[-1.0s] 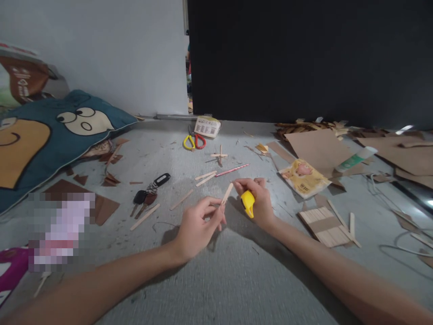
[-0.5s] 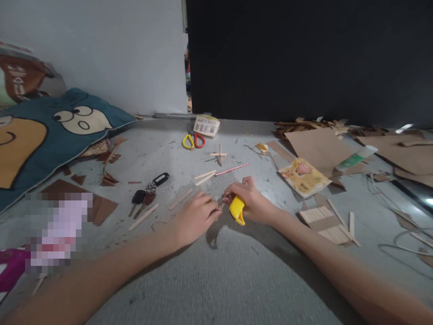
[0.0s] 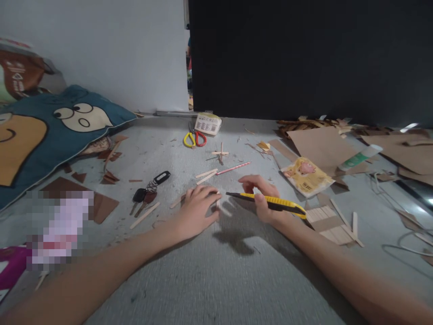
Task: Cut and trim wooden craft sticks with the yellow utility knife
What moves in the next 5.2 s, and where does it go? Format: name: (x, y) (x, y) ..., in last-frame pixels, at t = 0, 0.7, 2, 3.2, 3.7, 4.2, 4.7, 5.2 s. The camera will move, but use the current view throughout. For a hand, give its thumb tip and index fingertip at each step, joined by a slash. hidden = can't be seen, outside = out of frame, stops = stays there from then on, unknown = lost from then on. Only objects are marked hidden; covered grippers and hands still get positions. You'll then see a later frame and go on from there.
yellow utility knife: (269, 201) (256, 207) (251, 209) (255, 204) (254, 217) (253, 221) (250, 213) (253, 192)
left hand: (218, 210)/(224, 199) (223, 216)/(225, 200) stops
right hand: (255, 193)/(238, 185) (227, 201)/(227, 208) (224, 201)/(229, 212) (227, 197)/(231, 208) (228, 205)/(230, 215) (227, 209)/(226, 214) (224, 205)/(229, 214) (226, 189)/(231, 200)

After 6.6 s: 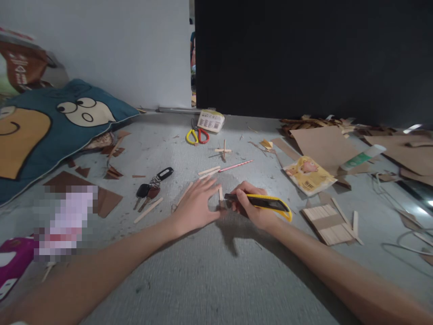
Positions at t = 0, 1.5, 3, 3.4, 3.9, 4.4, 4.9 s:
yellow utility knife: (262, 202) (259, 223) (231, 219) (228, 217) (227, 212) (234, 211) (243, 199)
wooden craft stick: (221, 196) (215, 196) (218, 189) stops
left hand: (225, 211)/(222, 185) (221, 210)/(215, 189) (216, 207)/(221, 183) (216, 206)/(220, 183) (218, 207)/(220, 183) (211, 198)/(222, 177) (204, 179)/(205, 185)
right hand: (235, 190)/(234, 202) (233, 206)/(227, 210) (224, 200)/(222, 204) (224, 199)/(223, 204) (226, 202)/(220, 201) (224, 195)/(223, 197) (233, 182)/(231, 186)

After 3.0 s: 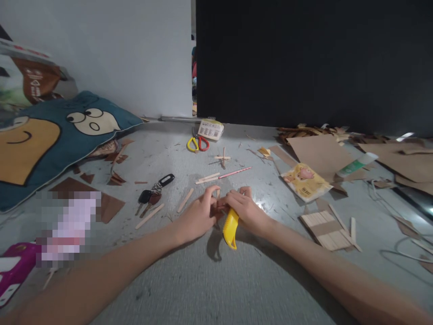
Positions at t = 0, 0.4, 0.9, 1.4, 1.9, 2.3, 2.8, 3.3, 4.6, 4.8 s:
yellow utility knife: (231, 225) (228, 223) (227, 218) (234, 217) (243, 205) (242, 208) (230, 206) (229, 198) (256, 205) (255, 206)
wooden craft stick: (218, 195) (218, 195) (217, 195) (218, 197) (218, 196) (218, 196) (215, 197) (217, 190) (225, 187) (225, 187)
wooden craft stick: (185, 200) (185, 200) (185, 200) (185, 200) (187, 198) (188, 197) (188, 202) hidden (232, 192) (232, 192)
left hand: (216, 213)/(221, 189) (217, 213)/(221, 190) (218, 213)/(220, 189) (212, 205)/(222, 183) (204, 185)/(206, 191) (179, 205)/(174, 209) (174, 204)/(174, 210) unknown
right hand: (224, 206)/(222, 210) (224, 205)/(223, 210) (226, 208)/(221, 207) (224, 201)/(223, 203) (233, 188)/(230, 192) (231, 190)/(234, 198) (225, 193)/(219, 190) (226, 191)/(228, 193) (239, 186)/(241, 193) (239, 186)/(239, 191)

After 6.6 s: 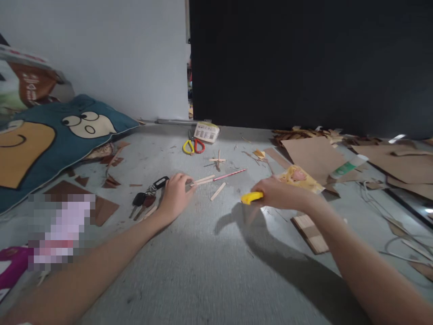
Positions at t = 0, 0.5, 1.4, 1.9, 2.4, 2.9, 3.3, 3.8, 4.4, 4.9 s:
yellow utility knife: (253, 197) (235, 194) (264, 197) (256, 202) (269, 230) (267, 236) (268, 235) (267, 240) (267, 242) (266, 239)
wooden craft stick: (255, 213) (267, 213) (291, 213) stops
wooden craft stick: (201, 183) (200, 184) (228, 218) stops
left hand: (193, 185)/(193, 184) (193, 186)/(192, 188) (208, 213)/(223, 203) (218, 239)/(231, 220) (220, 242)/(236, 227) (220, 253)/(239, 232) (222, 255)/(239, 232) (223, 254)/(239, 232) (223, 256)/(239, 229) (226, 256)/(239, 230)
right hand: (255, 201)/(262, 206) (239, 194)/(235, 195) (250, 183)/(238, 187) (234, 190)/(232, 190) (246, 217)/(237, 212) (244, 224)/(236, 221) (244, 225)/(236, 222) (245, 227)/(235, 223) (245, 228)/(235, 226) (242, 226)/(236, 228)

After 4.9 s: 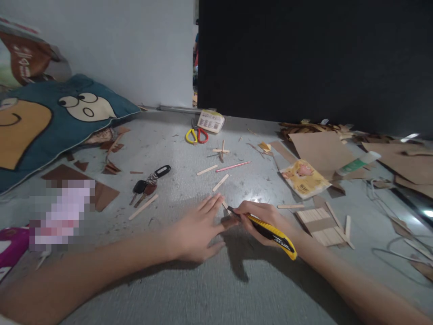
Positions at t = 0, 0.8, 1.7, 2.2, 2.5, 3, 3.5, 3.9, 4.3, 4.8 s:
yellow utility knife: (267, 230) (272, 233) (262, 212) (264, 204) (261, 196) (249, 198) (250, 201) (246, 201) (261, 199) (252, 184)
wooden craft stick: (229, 210) (230, 214) (231, 227) (231, 227) (231, 227) (231, 227) (226, 213) stops
left hand: (225, 245)/(239, 220) (230, 253)/(240, 227) (253, 213)/(257, 208) (264, 201)/(269, 208) (257, 194)/(256, 198) (216, 177)/(224, 183) (216, 202)/(224, 207) (216, 199)/(221, 188) stops
right hand: (244, 217)/(237, 219) (246, 219)/(238, 222) (240, 213)/(243, 204) (232, 208)/(242, 212) (242, 198)/(255, 188) (242, 199)/(246, 194) (257, 207)/(251, 209) (247, 204)/(253, 207) (259, 205)/(259, 208) (257, 187)/(253, 192)

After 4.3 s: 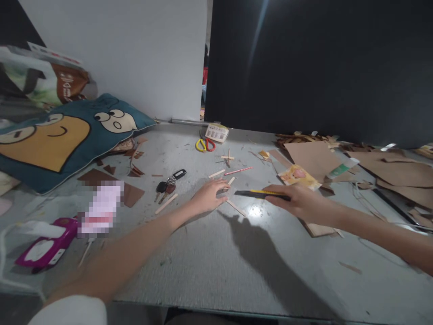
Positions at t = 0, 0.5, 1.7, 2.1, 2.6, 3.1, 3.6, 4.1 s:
yellow utility knife: (265, 194) (258, 182) (248, 180) (249, 177) (243, 178) (232, 176) (239, 172) (238, 180)
right hand: (264, 199)/(264, 203) (262, 183)/(259, 189) (249, 179)/(249, 185) (253, 177)/(250, 183) (248, 177)/(243, 186) (236, 178)/(237, 186) (239, 179)/(240, 185) (242, 178)/(241, 190)

